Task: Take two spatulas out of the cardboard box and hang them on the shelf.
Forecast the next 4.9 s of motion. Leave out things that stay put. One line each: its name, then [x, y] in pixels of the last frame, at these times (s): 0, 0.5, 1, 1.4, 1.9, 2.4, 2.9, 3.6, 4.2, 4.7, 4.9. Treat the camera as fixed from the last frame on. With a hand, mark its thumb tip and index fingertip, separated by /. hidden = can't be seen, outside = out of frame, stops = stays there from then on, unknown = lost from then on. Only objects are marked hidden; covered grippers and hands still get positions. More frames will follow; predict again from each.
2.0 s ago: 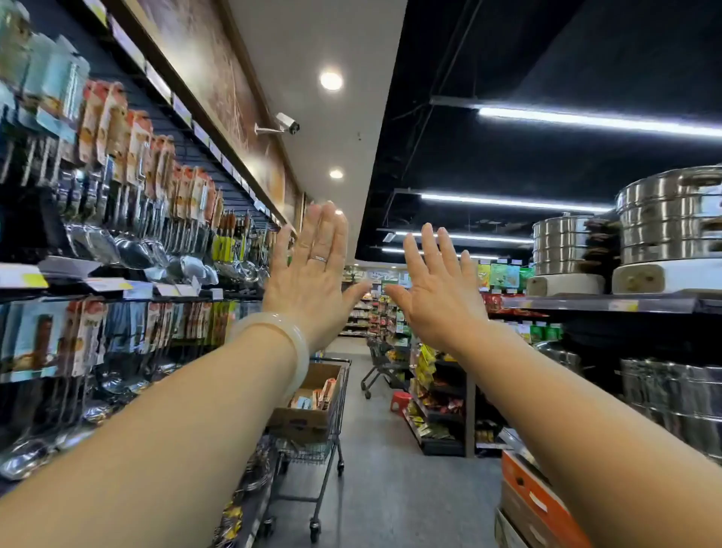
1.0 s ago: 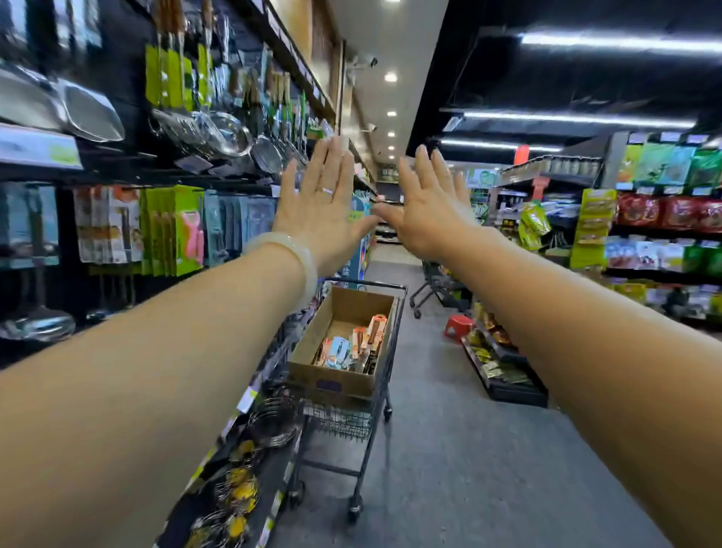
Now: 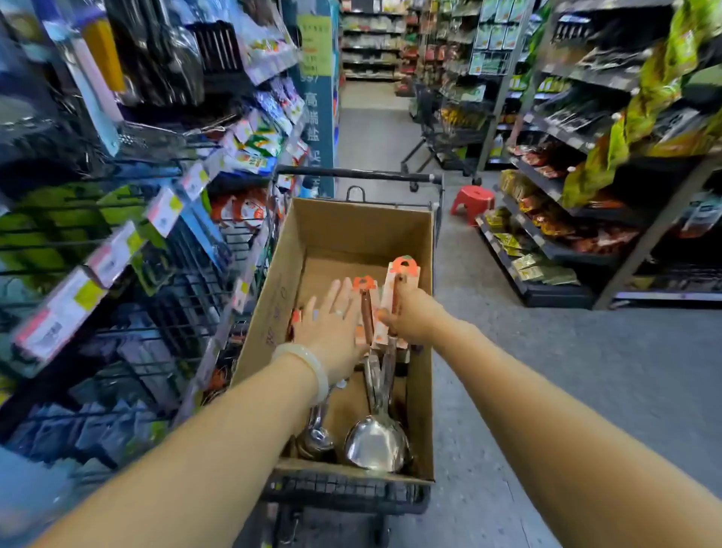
steel spatula with wooden handle and orange card: [389, 359] [388, 355] [378, 351] [336, 284] [334, 277] [325, 278] [317, 287] [279, 170] outside hidden hidden
steel spatula with wooden handle and orange card: hidden hidden [383, 314] [383, 314] [386, 352] [389, 362] [388, 357] [350, 173] outside hidden hidden
left hand: [371, 334]/[357, 282] [362, 377]/[359, 354] [372, 364]/[368, 359] [347, 330]/[352, 327] [339, 319]/[347, 314] [328, 320]/[334, 315] [321, 327]/[329, 320] [285, 224]/[292, 226] outside unknown
right hand: [372, 316]/[391, 291] [380, 365]/[397, 361] [376, 356]/[376, 357] [336, 309]/[338, 307] [372, 352]/[389, 348] [383, 375]/[383, 385] [379, 384]/[376, 386] [350, 226]/[347, 235] [219, 107]/[225, 134] unknown

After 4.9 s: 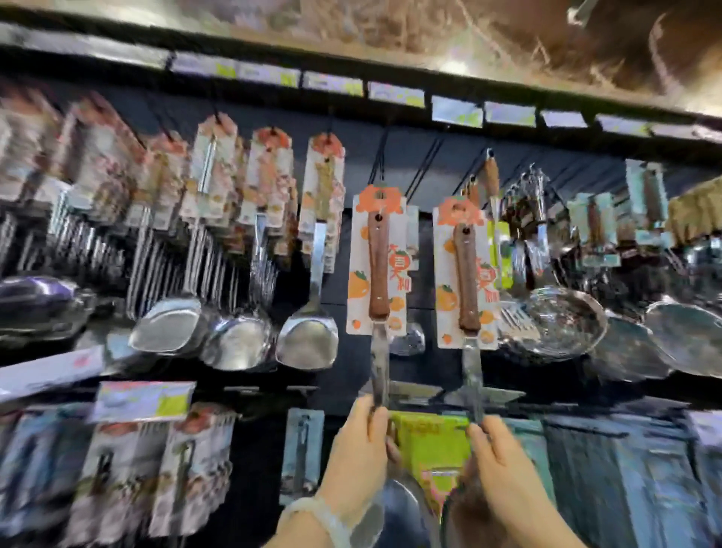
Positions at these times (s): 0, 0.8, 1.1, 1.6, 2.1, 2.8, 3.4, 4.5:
steel spatula with wooden handle and orange card: [380, 367] [314, 264] [325, 254] [321, 252] [317, 259] [343, 264] [383, 254] [371, 279]
steel spatula with wooden handle and orange card: [473, 373] [383, 260] [383, 243] [382, 251] [377, 272] [369, 259] [369, 259] hidden
left hand: [383, 404]/[392, 417] [315, 273]/[316, 285] [324, 260]/[328, 274] [321, 259]/[321, 274] [317, 266]/[316, 280] [344, 269]/[343, 281] [384, 263]/[383, 276] [367, 332]/[367, 310]
right hand: [466, 429]/[464, 444] [389, 273]/[390, 288] [387, 256]/[386, 272] [382, 262]/[378, 275] [378, 287]/[379, 296] [345, 295]/[354, 279] [381, 334]/[378, 288] [388, 340]/[374, 333]

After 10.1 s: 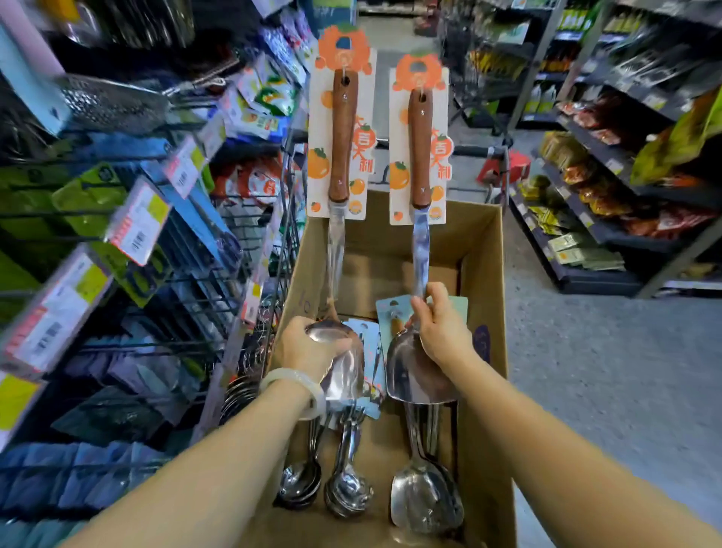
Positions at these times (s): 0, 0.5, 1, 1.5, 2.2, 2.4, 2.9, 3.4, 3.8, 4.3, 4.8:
steel spatula with wooden handle and orange card: [337, 226] outside hidden hidden hidden hidden hidden hidden hidden hidden hidden
steel spatula with wooden handle and orange card: [421, 234] [423, 57] hidden hidden hidden hidden hidden hidden hidden hidden hidden
left hand: [352, 339]/[321, 325] [373, 249]/[307, 231] unknown
right hand: [411, 295]/[414, 300] [417, 177]/[424, 187] unknown

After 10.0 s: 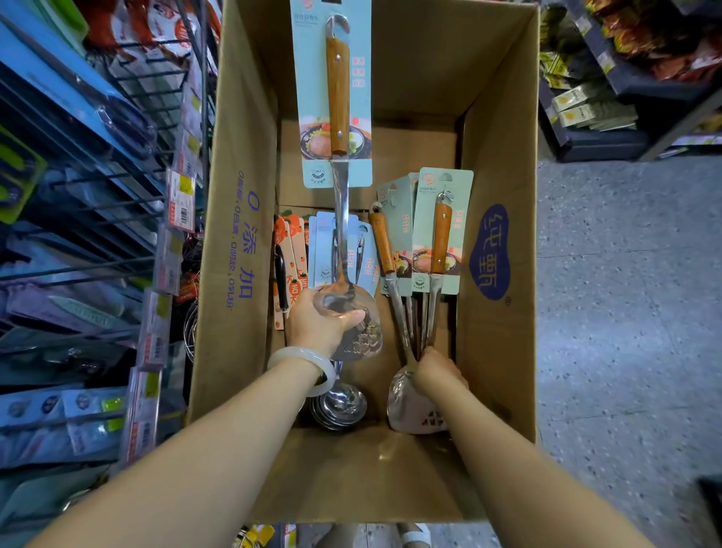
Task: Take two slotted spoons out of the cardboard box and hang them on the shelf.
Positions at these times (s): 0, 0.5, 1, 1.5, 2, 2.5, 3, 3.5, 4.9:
slotted spoon with wooden handle and teal card: [341, 186] [319, 179] [259, 56] hidden hidden hidden hidden hidden hidden
slotted spoon with wooden handle and teal card: [398, 314] [394, 301] [452, 71] hidden hidden hidden hidden hidden hidden
left hand: [368, 312]/[340, 300] [350, 309]/[321, 298] [336, 253]/[296, 246] unknown
right hand: [422, 370]/[426, 360] [377, 398]/[411, 355] [377, 277]/[421, 214] unknown

